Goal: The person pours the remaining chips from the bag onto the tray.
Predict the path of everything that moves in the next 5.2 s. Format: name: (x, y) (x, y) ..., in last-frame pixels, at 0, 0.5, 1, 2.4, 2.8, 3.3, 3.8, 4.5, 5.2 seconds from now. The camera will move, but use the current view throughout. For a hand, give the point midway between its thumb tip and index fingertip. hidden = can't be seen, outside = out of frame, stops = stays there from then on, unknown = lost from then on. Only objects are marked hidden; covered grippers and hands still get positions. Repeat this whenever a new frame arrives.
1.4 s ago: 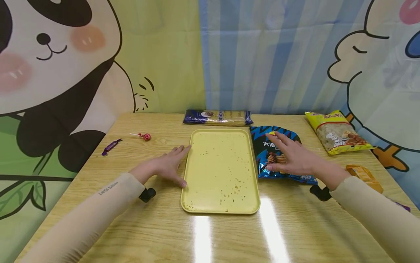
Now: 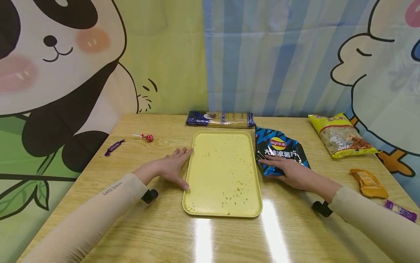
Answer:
blue Lay's chip bag: (280, 152) (279, 151) (270, 147) (244, 163) (247, 162) (247, 163) (247, 159) (246, 160) (244, 149)
right hand: (264, 169) (273, 165) (269, 166) (248, 154) (253, 150) (255, 145) (257, 141) (258, 138) (257, 125)

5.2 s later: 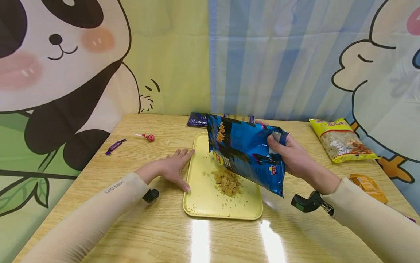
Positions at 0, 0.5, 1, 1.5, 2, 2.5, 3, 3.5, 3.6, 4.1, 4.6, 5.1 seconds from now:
blue Lay's chip bag: (247, 151) (246, 150) (248, 146) (245, 140) (243, 138) (245, 135) (245, 130) (244, 132) (244, 133) (243, 143) (241, 155) (242, 164)
right hand: (260, 127) (259, 127) (259, 122) (255, 117) (252, 113) (251, 111) (250, 108) (251, 108) (251, 110) (248, 119) (248, 128) (252, 133)

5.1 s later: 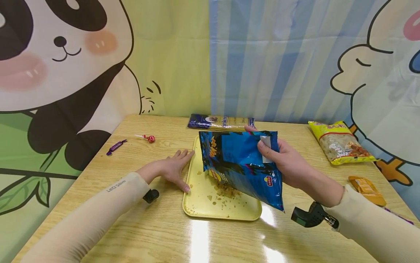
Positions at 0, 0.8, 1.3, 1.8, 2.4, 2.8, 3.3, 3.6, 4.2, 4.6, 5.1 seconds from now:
blue Lay's chip bag: (241, 164) (242, 166) (243, 154) (243, 142) (240, 132) (236, 131) (236, 131) (235, 133) (243, 148) (245, 157) (245, 172)
right hand: (251, 134) (252, 137) (251, 123) (249, 113) (246, 105) (242, 103) (240, 107) (241, 111) (247, 125) (248, 135) (246, 146)

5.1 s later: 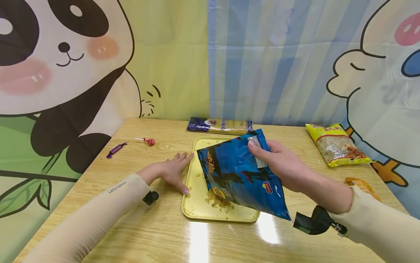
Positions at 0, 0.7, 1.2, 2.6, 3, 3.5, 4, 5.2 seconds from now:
blue Lay's chip bag: (243, 172) (238, 144) (235, 132) (235, 137) (238, 160) (247, 169) (245, 134) (240, 151)
right hand: (244, 147) (240, 121) (238, 110) (244, 113) (244, 135) (253, 138) (252, 110) (246, 126)

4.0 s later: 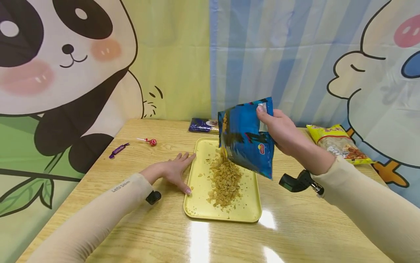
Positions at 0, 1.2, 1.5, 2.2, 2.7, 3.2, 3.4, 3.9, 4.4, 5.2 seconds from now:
blue Lay's chip bag: (247, 135) (242, 151) (246, 170) (235, 153) (228, 142) (231, 168) (233, 166) (245, 132) (241, 156) (266, 157)
right hand: (254, 111) (248, 127) (254, 141) unknown

